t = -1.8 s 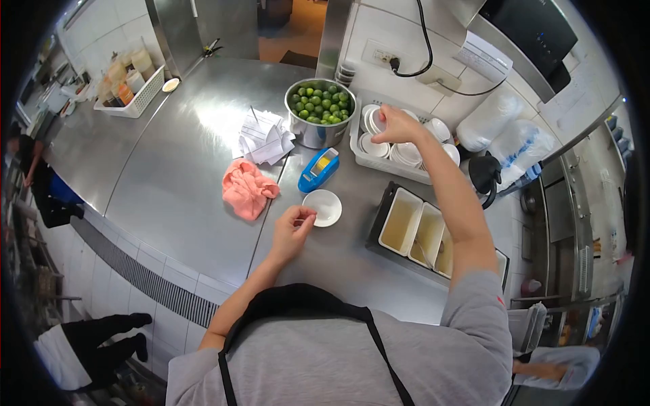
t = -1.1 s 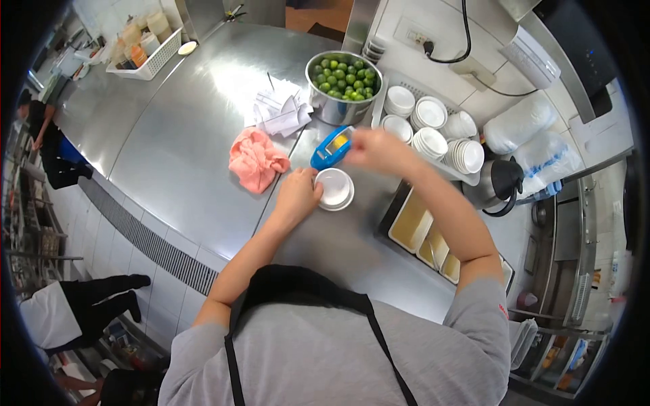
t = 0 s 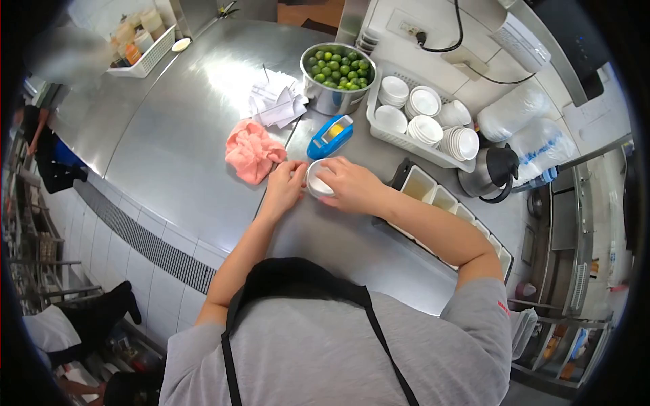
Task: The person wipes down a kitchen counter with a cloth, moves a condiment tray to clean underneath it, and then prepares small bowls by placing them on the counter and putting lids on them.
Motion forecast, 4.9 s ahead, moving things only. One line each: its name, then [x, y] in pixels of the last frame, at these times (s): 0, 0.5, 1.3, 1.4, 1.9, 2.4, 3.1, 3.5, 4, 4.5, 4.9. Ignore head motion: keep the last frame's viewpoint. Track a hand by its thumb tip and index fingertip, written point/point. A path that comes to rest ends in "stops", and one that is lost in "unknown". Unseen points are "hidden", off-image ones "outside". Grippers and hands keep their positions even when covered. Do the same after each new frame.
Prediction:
small white bowl: [320, 179] [336, 182] [324, 177] [300, 179] [272, 197] stops
wide white bowl: [425, 101] [426, 101] [337, 155] [328, 159] [322, 179] stops
short stack of small white bowls: hidden hidden hidden hidden hidden [418, 103] [419, 105] [421, 102] [386, 111] [386, 110] [421, 100]
left hand: [303, 166]/[306, 166] [336, 202]/[330, 162] [329, 194]/[317, 151] [311, 197]/[296, 153] [288, 224]/[259, 167] [284, 220]/[268, 178] stops
right hand: [325, 189]/[326, 181] [423, 87]/[425, 82] [352, 169]/[351, 163] [342, 179]/[340, 172] [288, 201]/[280, 191] [428, 101]/[428, 100] [408, 107]/[420, 84] [414, 111]/[418, 87] [381, 124]/[386, 98] [383, 124]/[389, 101] [414, 107]/[421, 86]

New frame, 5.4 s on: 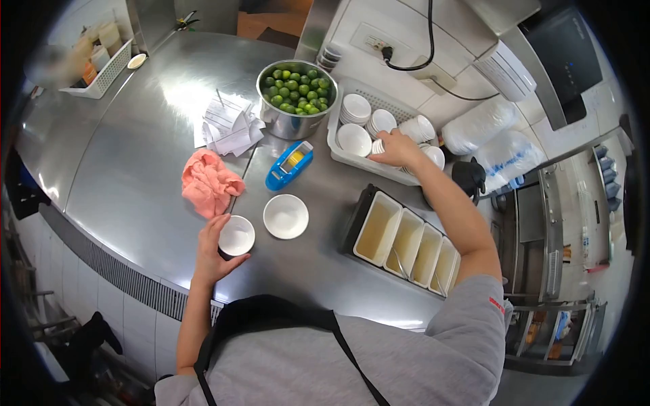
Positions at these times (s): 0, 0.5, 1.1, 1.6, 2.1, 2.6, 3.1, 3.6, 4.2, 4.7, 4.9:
small white bowl: [236, 235] [234, 237] [234, 236] [234, 236] [235, 236] [237, 239] [246, 235] [392, 110] hidden hidden hidden
short stack of small white bowls: [380, 148] [386, 134] [353, 107] [364, 95] [363, 105] [363, 105] [363, 105] [363, 105] [363, 105] hidden hidden
left hand: [247, 256]/[228, 218] [245, 256]/[226, 218] [247, 256]/[226, 218] [246, 256]/[227, 218] [247, 256]/[226, 218] [253, 258]/[223, 215] [270, 255]/[209, 205] [282, 245]/[278, 220] [279, 238]/[266, 209] [276, 236]/[265, 209] [274, 236]/[263, 209]
right hand: [373, 163]/[378, 137] [381, 150]/[383, 124] [356, 121]/[348, 96] [360, 108]/[357, 83] [373, 107]/[373, 83] [341, 131]/[343, 99] [247, 264]/[232, 210] [385, 123]/[392, 94] [391, 122]/[389, 100] [358, 113]/[358, 84] [368, 118]/[373, 86]

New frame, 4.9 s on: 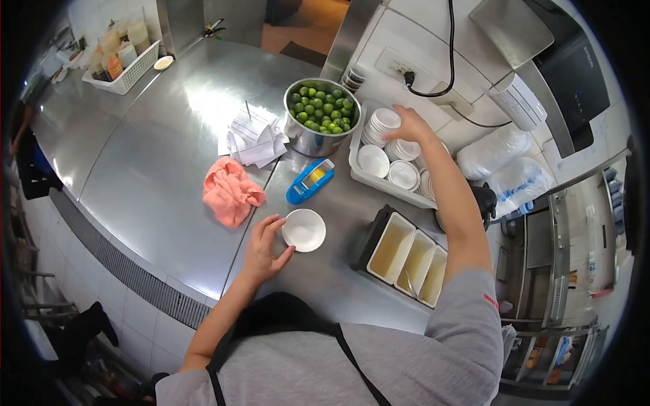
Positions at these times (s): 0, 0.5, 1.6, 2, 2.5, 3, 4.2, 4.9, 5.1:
wide white bowl: hidden [403, 175] [408, 168] [375, 159] hidden hidden hidden hidden hidden
right hand: [388, 141]/[394, 110] [405, 155]/[412, 136] [420, 156]/[420, 154] [402, 157]/[407, 159] [405, 151]/[408, 153] [435, 148]/[446, 137] [421, 165]/[430, 135] [423, 161]/[438, 138] [424, 166]/[433, 140]

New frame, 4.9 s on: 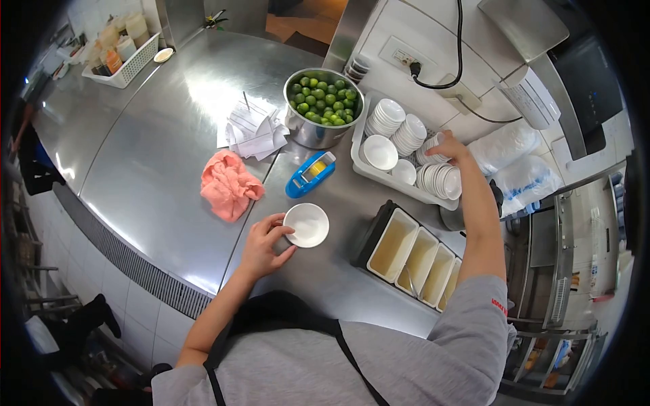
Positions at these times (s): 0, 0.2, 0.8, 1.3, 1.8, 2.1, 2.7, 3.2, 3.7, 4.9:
wide white bowl: [306, 225] [306, 225] [306, 225] [306, 225] [305, 226] [303, 228] [381, 150] stops
stack of white bowls: [441, 181] [441, 181] [441, 181] [441, 181] [441, 181] [441, 181] [441, 181] [438, 181] [439, 181] [353, 216]
left hand: [294, 249]/[291, 232] [293, 248]/[291, 231] [293, 248]/[291, 232] [295, 249]/[291, 232] [289, 247]/[286, 220] [285, 244]/[283, 221] [286, 241]/[284, 227] [285, 242]/[284, 232] [283, 241]/[281, 232] [232, 178]/[237, 176]
right hand: [429, 156]/[444, 132] [429, 160]/[439, 134] [424, 154]/[437, 130] [432, 156]/[444, 132] [396, 151]/[399, 147] [315, 218]/[319, 214] [398, 151]/[400, 156] [431, 192]/[451, 158] [431, 178]/[445, 146] [360, 241]/[348, 191]

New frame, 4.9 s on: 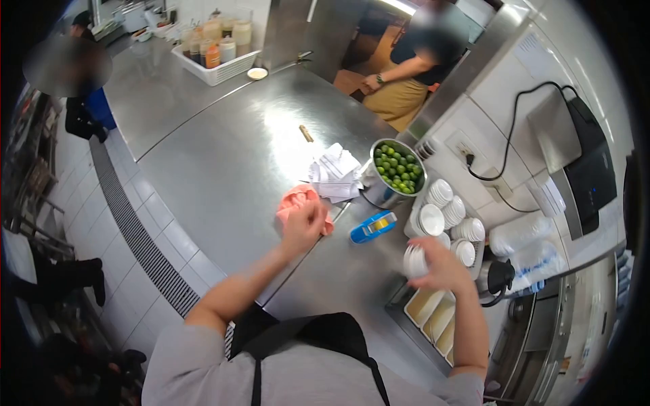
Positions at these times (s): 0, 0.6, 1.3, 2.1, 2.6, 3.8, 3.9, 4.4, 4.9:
stack of white bowls: [415, 262] [309, 256] [311, 253] [319, 260] stops
stack of wide white bowls: [463, 253] [463, 253] [463, 253] [463, 253] [464, 253] [429, 216] [428, 216] [432, 217] [426, 218]
small brown packet: [306, 133] [240, 94] [193, 70] stops
left hand: [323, 210]/[327, 210] [290, 142]/[291, 141] [185, 69]/[183, 73] [221, 107]/[225, 109] [284, 208]/[287, 207] [284, 227]/[286, 226] stops
right hand: [413, 283]/[414, 244] [300, 273]/[319, 244] [297, 266]/[322, 239] [358, 253]/[386, 241] [468, 252]/[482, 249] [428, 232]/[435, 201] [430, 233]/[435, 202] [439, 231]/[445, 206] [435, 245]/[448, 227]

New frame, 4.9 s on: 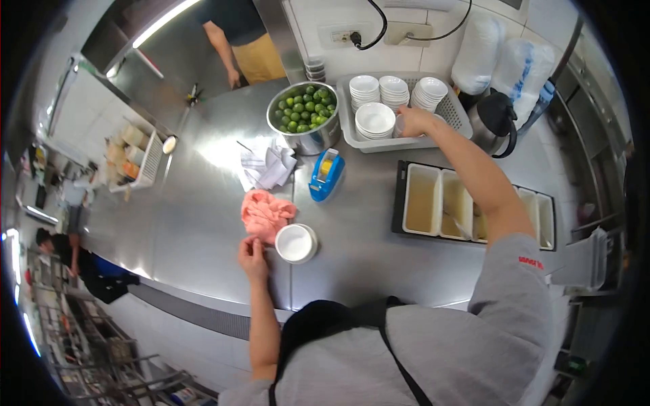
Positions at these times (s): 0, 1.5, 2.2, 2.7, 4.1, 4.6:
stack of white bowls: [296, 244] [296, 244] [296, 244] [296, 244] [388, 148] [432, 117]
white bowl: [433, 88] [433, 88] [429, 90] [371, 115] stops
left hand: [256, 239]/[258, 237] [258, 238]/[260, 237] [260, 238]/[261, 237] [258, 238]/[259, 237] [303, 328]/[304, 314] [284, 328]/[281, 320]
right hand: [401, 139]/[401, 111] [371, 129]/[367, 103] [413, 117]/[415, 108] [374, 136]/[373, 132] [397, 186]/[386, 124] [429, 134]/[428, 104]

